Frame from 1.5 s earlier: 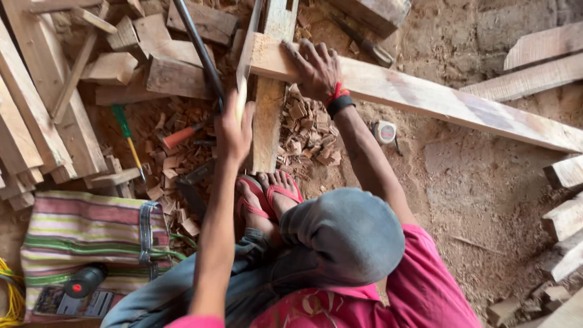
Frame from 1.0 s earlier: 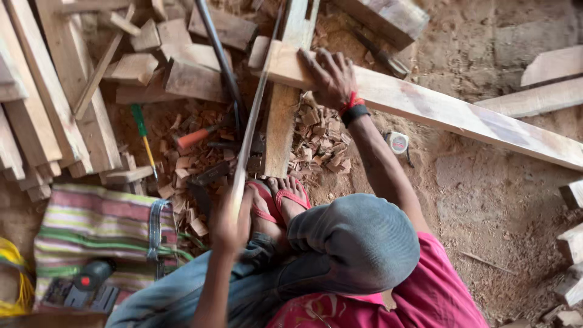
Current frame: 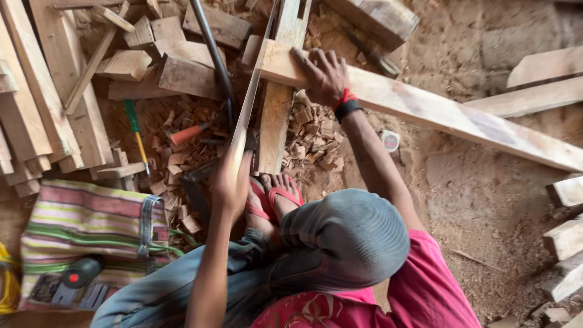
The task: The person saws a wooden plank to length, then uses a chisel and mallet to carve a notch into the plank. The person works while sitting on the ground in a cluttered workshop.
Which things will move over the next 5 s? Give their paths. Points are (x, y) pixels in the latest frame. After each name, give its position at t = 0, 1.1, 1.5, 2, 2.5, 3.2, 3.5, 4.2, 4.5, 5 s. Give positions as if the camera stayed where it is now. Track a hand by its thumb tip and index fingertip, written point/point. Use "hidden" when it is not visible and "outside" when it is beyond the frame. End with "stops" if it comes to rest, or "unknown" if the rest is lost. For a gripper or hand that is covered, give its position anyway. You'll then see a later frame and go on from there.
hand saw with cream handle: (251, 93) (233, 177) (255, 75) (238, 172) (240, 147) (92, 168) (141, 115) (137, 124) (232, 125) (250, 111)
long pale wooden plank: (419, 106) (410, 104) (416, 107) (408, 106) (411, 105) (409, 106) (407, 119) (403, 118) (400, 105) (402, 103)
left hand: (248, 156)/(241, 137) (232, 273)/(215, 256) (255, 128)/(246, 113) (232, 262)/(223, 244) (239, 222)/(232, 215) (148, 276)/(135, 246) (185, 186)/(181, 166) (187, 183)/(171, 172) (233, 217)/(228, 214) (247, 188)/(236, 171)
right hand: (304, 84)/(294, 44) (306, 76)/(290, 43) (304, 80)/(290, 45) (305, 83)/(290, 44) (302, 82)/(286, 44) (305, 94)/(309, 39) (315, 108)/(337, 80) (315, 116)/(333, 91) (319, 102)/(323, 58) (309, 92)/(302, 54)

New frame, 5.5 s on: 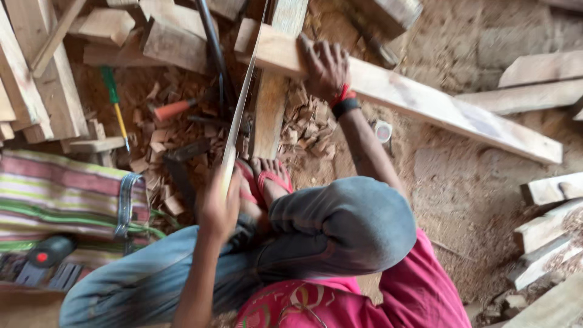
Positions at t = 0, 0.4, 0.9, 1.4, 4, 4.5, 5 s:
hand saw with cream handle: (241, 102) (237, 111) (228, 166) (229, 149) hidden (137, 95) (137, 95)
long pale wooden plank: (401, 94) (403, 93) (404, 96) (400, 90) (367, 193) (357, 166) (351, 172)
left hand: (237, 181)/(238, 171) (235, 176)/(229, 157) (217, 265)/(200, 245) (226, 225)/(214, 206) (251, 100)/(276, 73) (283, 138)/(258, 96) unknown
right hand: (304, 72)/(299, 30) (302, 68)/(299, 24) (302, 68)/(297, 23) (305, 62)/(299, 19) (379, 209)/(382, 205) (382, 190)/(385, 184) (385, 201)/(390, 191)

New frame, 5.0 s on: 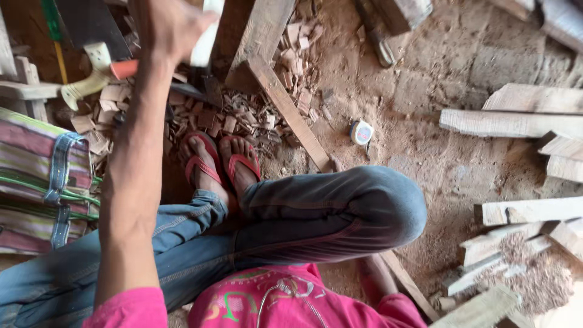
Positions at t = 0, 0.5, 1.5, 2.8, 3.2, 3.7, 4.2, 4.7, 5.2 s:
long pale wooden plank: (323, 162) (321, 180) (297, 132) stops
chisel with orange handle: (126, 68) (126, 68) (126, 68) outside outside outside (301, 19) (294, 14) (273, 21)
adze hammer with metal handle: (195, 29) (195, 29) (195, 29) (195, 29) (195, 29) (198, 37) (135, 125) (198, 161) (196, 121)
blue pencil: hidden hidden hidden (184, 43) (157, 40) stops
right hand: (351, 197)/(357, 189) (350, 217)/(358, 206) (257, 32)/(241, 2) outside outside (317, 17)/outside (274, 22)/(287, 23) (272, 17)/(278, 8) (263, 6)/(278, 6)

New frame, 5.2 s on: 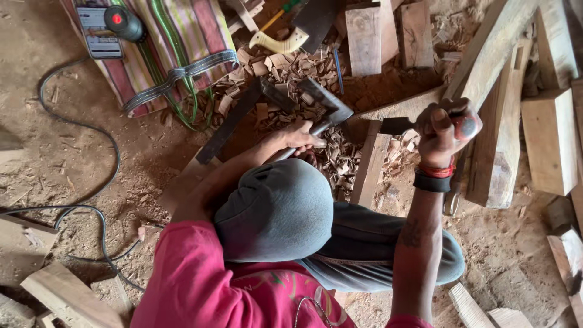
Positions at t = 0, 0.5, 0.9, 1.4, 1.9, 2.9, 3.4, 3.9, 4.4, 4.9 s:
chisel with orange handle: (442, 125) (445, 126) (447, 126) (447, 133) (429, 134) (392, 120) (381, 117) (389, 123) (408, 128) (429, 134)
adze hammer with metal handle: (314, 128) (388, 69) (408, 48) (369, 79) (331, 77) (422, 48) (458, 22) (463, 52) (429, 72) (381, 78)
left hand: (329, 144)/(317, 138) (372, 121)/(379, 89) (429, 103)/(431, 85) (401, 117)/(400, 123) (365, 127)/(367, 111) (423, 135)/(436, 85) (433, 134)/(441, 93) (473, 130)/(452, 124) (445, 161)/(433, 119) (399, 149)/(393, 119)
right hand: (440, 112)/(445, 120) (442, 112)/(448, 118) (442, 113)/(446, 115) (416, 126)/(427, 120) (412, 121)/(418, 125) (371, 121)/(391, 96) (367, 118)/(393, 99) (371, 120)/(391, 91) (374, 122)/(385, 104) (400, 114)/(408, 109)

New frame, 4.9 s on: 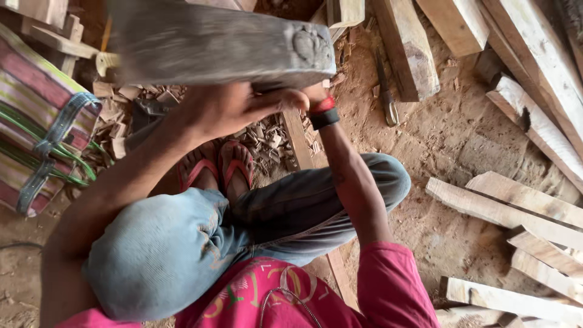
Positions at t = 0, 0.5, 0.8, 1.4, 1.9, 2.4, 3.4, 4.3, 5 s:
chisel with orange handle: (320, 68) (341, 64) (341, 69) (312, 86) (283, 78) (286, 79) hidden (281, 82) hidden
adze hammer with metal handle: (223, 47) (163, 53) (164, 57) (166, 70) (143, 67) (195, 33) (226, 63) (185, 38) (219, 61)
left hand: (288, 108)/(271, 78) (250, 92)/(245, 84) (256, 103)/(254, 86) (248, 117)/(252, 106) (194, 114)/(212, 96) (250, 117)/(239, 85) (280, 119)/(255, 82) (261, 134)/(254, 91) (294, 112)/(286, 71)
right hand: (285, 62)/(290, 53) (327, 49)/(338, 54) (329, 55)/(340, 60) (293, 71)/(297, 73) (260, 83)/(273, 73) (263, 90)/(266, 67) (258, 102)/(279, 47) (252, 95)/(264, 64) (272, 100)/(261, 74)

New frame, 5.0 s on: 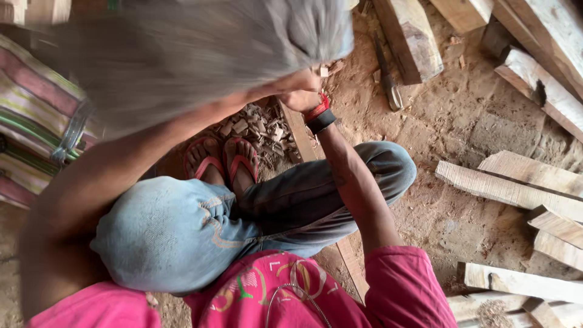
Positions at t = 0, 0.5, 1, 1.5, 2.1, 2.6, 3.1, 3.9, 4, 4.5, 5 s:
chisel with orange handle: hidden hidden hidden (340, 34) (338, 53) (344, 51) (344, 55) hidden hidden hidden hidden
adze hammer with metal handle: (210, 55) (201, 56) (236, 61) (199, 56) (189, 62) (191, 61) (199, 65) (210, 70) (227, 58) (177, 28) (167, 21)
left hand: (287, 100)/(278, 60) (291, 95)/(274, 56) (292, 96)/(268, 69) (281, 105)/(283, 78) (268, 98)/(269, 88) (270, 89)/(265, 69) (278, 98)/(279, 87) (247, 138)/(255, 92) (278, 120)/(264, 68) (285, 120)/(275, 77) (213, 73)/(275, 72)
right hand: (270, 92)/(258, 68) (277, 91)/(264, 63) (265, 88)/(259, 58) (316, 44)/(320, 8) (326, 41)/(338, 43) (338, 33)/(347, 42) (337, 41)/(346, 48) (276, 84)/(282, 58) (272, 85)/(276, 55) (264, 78)/(269, 36) (262, 77)/(270, 31)

